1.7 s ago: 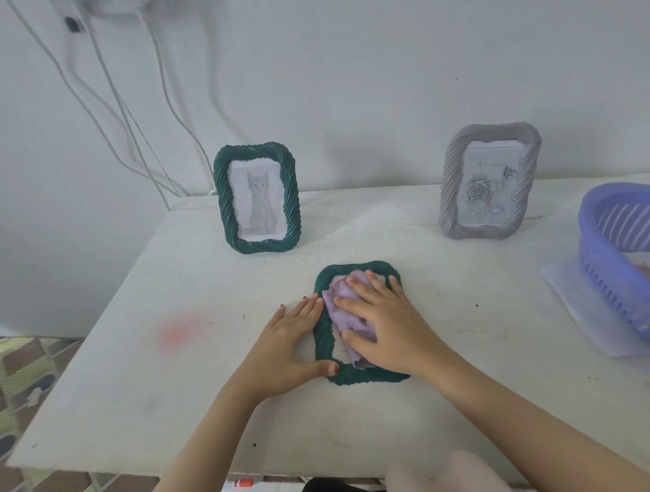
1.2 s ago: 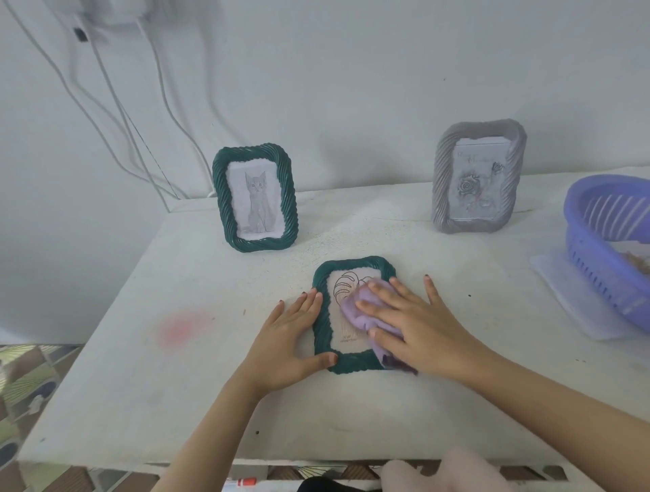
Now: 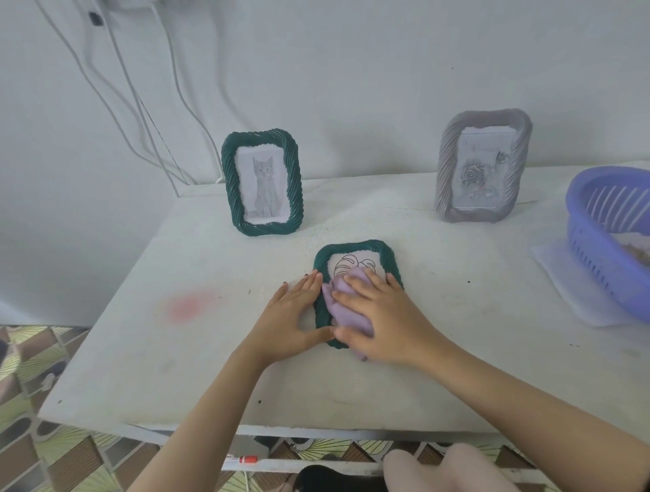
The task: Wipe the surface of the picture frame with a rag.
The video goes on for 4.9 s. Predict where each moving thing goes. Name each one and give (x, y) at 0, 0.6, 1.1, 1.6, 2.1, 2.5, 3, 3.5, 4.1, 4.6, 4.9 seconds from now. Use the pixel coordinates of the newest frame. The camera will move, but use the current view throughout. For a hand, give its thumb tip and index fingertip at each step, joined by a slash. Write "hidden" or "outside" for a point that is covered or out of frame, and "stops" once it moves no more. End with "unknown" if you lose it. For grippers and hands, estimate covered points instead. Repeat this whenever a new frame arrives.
purple rag: (349, 304) (376, 288) (263, 313) (271, 297) stops
green frame with leaf drawing: (357, 294) (358, 294) (358, 294) (360, 292) (367, 273) (374, 259) (383, 229) (377, 202) (369, 171) stops
left hand: (338, 328)/(325, 270) (329, 280)/(322, 271) (250, 286)/(249, 266) (352, 341)/(314, 276) (319, 286)/(320, 261) (330, 263)/(332, 232) (331, 233)/(334, 177) (330, 205)/(332, 146) (329, 179)/(334, 124) stops
right hand: (334, 329)/(328, 284) (370, 301)/(369, 276) (388, 292)/(403, 265) (389, 287)/(397, 265) (398, 279)/(415, 242) (407, 252)/(421, 220) (438, 187)/(433, 155) (438, 141)/(411, 133) (421, 116)/(396, 114) (415, 121)/(393, 115) (402, 134)/(400, 113)

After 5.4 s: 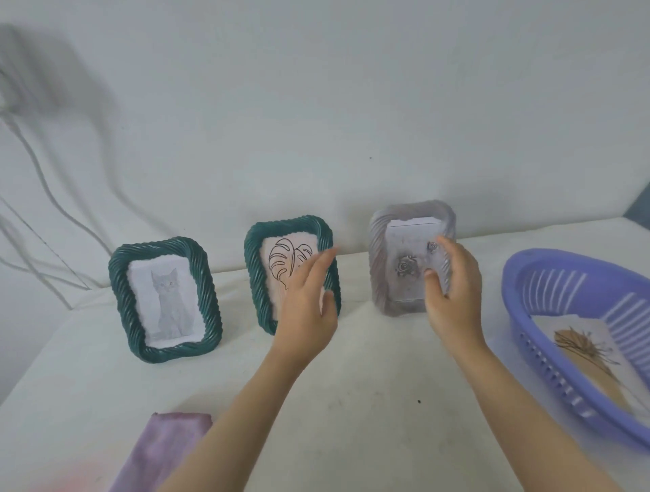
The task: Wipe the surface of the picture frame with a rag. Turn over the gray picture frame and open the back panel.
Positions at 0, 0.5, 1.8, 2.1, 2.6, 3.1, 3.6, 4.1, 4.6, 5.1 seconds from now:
gray picture frame: (411, 258) (406, 276) (340, 424) (335, 435) (332, 443) (332, 437) (331, 434) (332, 433) (329, 444) (329, 442)
brown cardboard back panel: hidden hidden (340, 432) (334, 445) (329, 454) (327, 448) (325, 442) (326, 441) (324, 453) (324, 450)
white paper with gray sketch: (412, 260) (406, 275) hidden hidden hidden hidden hidden hidden hidden hidden
left hand: (324, 292)/(334, 245) (366, 304)/(363, 253) (275, 401)/(279, 365) (268, 425)/(276, 387) (321, 461)/(294, 386) (318, 480)/(286, 369) (316, 475)/(290, 367) (317, 468)/(294, 355) outside/(293, 473) outside
right hand: (432, 268)/(436, 237) (454, 296)/(451, 257) (397, 404)/(386, 384) (368, 440)/(369, 383) (351, 481)/(364, 394) (347, 427)/(356, 362) (342, 426)/(342, 352) (341, 425)/(343, 351) outside/(363, 462) outside

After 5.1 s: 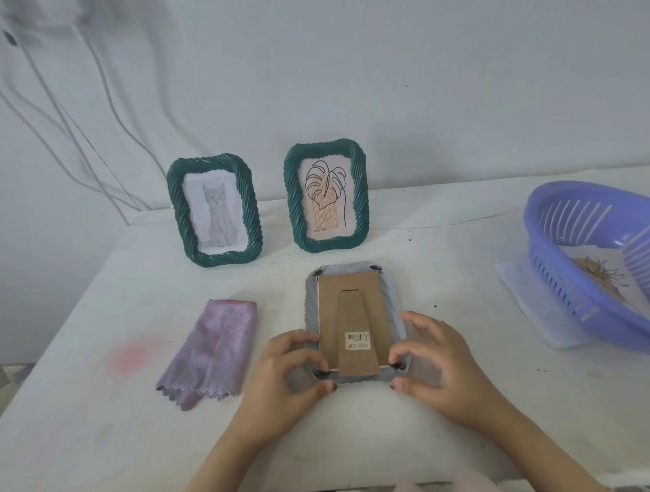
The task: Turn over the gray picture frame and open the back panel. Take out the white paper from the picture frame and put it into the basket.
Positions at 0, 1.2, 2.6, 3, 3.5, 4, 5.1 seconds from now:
brown cardboard back panel: (353, 321) (354, 316) (386, 315) (449, 309) (450, 315) stops
white paper with gray sketch: hidden hidden (347, 331) (347, 331) (356, 330) (356, 328) (473, 289)
left hand: (336, 383)/(329, 369) (327, 341)/(317, 290) (332, 354)/(318, 301) (334, 350)/(318, 299) (334, 356)/(318, 301) (333, 354)/(318, 302) (431, 287)/(446, 269)
right hand: (391, 383)/(390, 364) (376, 317)/(380, 292) (415, 297)/(415, 285) (480, 300)/(480, 286) (375, 316)/(377, 294) (377, 320)/(374, 297) (602, 301)/(579, 281)

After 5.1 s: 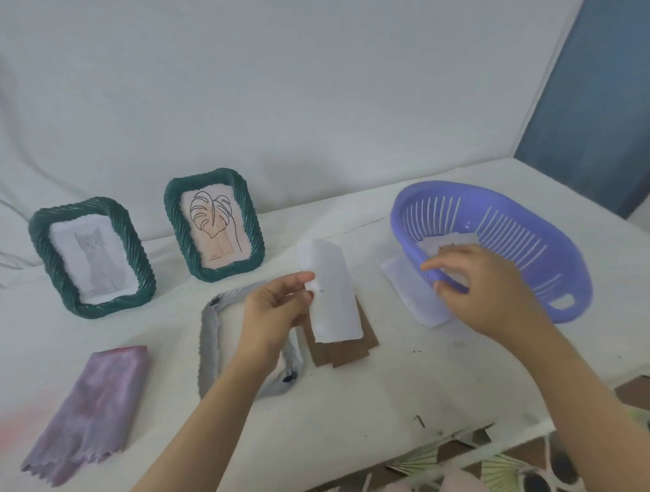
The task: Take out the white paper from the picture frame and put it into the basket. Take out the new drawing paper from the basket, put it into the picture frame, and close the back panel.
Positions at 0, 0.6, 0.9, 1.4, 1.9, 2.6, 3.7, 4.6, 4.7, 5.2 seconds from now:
white paper with gray sketch: (331, 291) (420, 281) (425, 289) (421, 295) stops
paper with tan flower drawing: (450, 246) (450, 246) (450, 246) (450, 246) (461, 260) (443, 205) (244, 338) stops
purple plastic basket: (490, 249) (484, 237) (488, 241) (483, 247) (475, 247) stops
left hand: (307, 296)/(314, 277) (396, 285)/(399, 271) (405, 290)/(406, 280) (399, 273)/(400, 260) (438, 268)/(432, 241) (419, 221)/(419, 196) (210, 339)/(213, 321) (212, 349)/(213, 323) (210, 348)/(214, 324) (208, 342)/(208, 318)
right hand: (438, 281)/(420, 268) (480, 242)/(458, 220) (467, 264)/(447, 244) (448, 278)/(434, 262) (483, 292)/(486, 262) (467, 213)/(467, 167) (275, 333)/(265, 308) (267, 330)/(265, 305) (266, 329)/(265, 303) (274, 312)/(263, 299)

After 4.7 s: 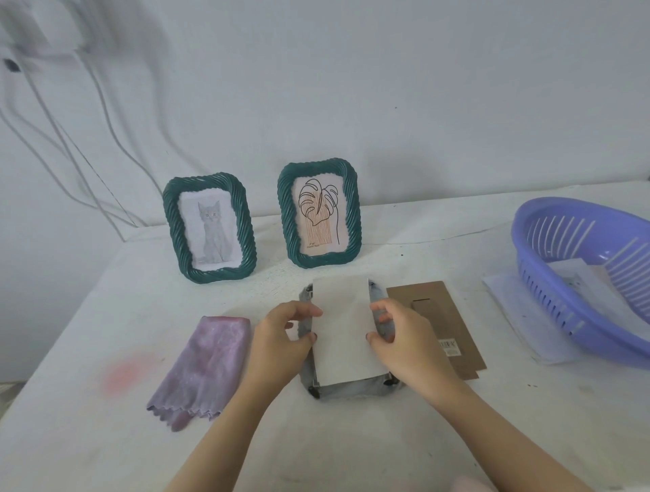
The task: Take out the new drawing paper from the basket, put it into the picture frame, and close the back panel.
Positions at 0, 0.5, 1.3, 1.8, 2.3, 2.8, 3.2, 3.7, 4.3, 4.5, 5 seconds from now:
brown cardboard back panel: (437, 329) (437, 329) (437, 329) (437, 329) (437, 329) (433, 329) (436, 314) (353, 330) (346, 334) stops
left hand: (310, 335)/(322, 313) (310, 329)/(315, 306) (310, 330)/(318, 307) (321, 333)/(318, 304) (320, 336)/(316, 306) (340, 405)/(315, 311) (339, 412)/(314, 313) (339, 411)/(311, 315) (337, 410)/(313, 316) (337, 408)/(313, 317) (337, 397)/(319, 317)
right hand: (368, 328)/(366, 300) (376, 312)/(367, 297) (373, 315)/(366, 297) (368, 315)/(366, 297) (392, 301)/(388, 285) (424, 324)/(457, 283) (439, 294)/(431, 275) (362, 311)/(363, 298) (349, 323)/(352, 304) (349, 321)/(352, 303) (350, 323)/(353, 309)

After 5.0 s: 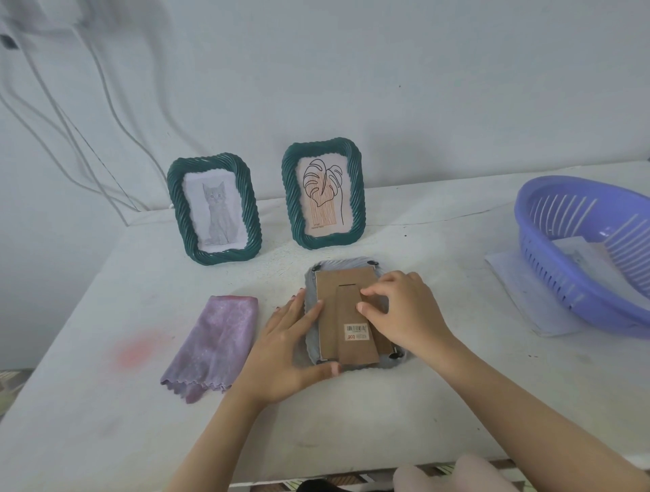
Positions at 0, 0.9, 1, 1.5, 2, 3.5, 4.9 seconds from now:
left hand: (346, 367)/(327, 293) (342, 312)/(320, 255) (342, 311)/(320, 256) (341, 311)/(324, 262) (332, 341)/(337, 320) (332, 352)/(334, 333) (312, 307)/(306, 295)
right hand: (357, 299)/(359, 286) (356, 299)/(370, 253) (356, 298)/(369, 253) (357, 298)/(368, 254) (383, 339)/(371, 303) (385, 350)/(374, 319) (383, 326)/(377, 292)

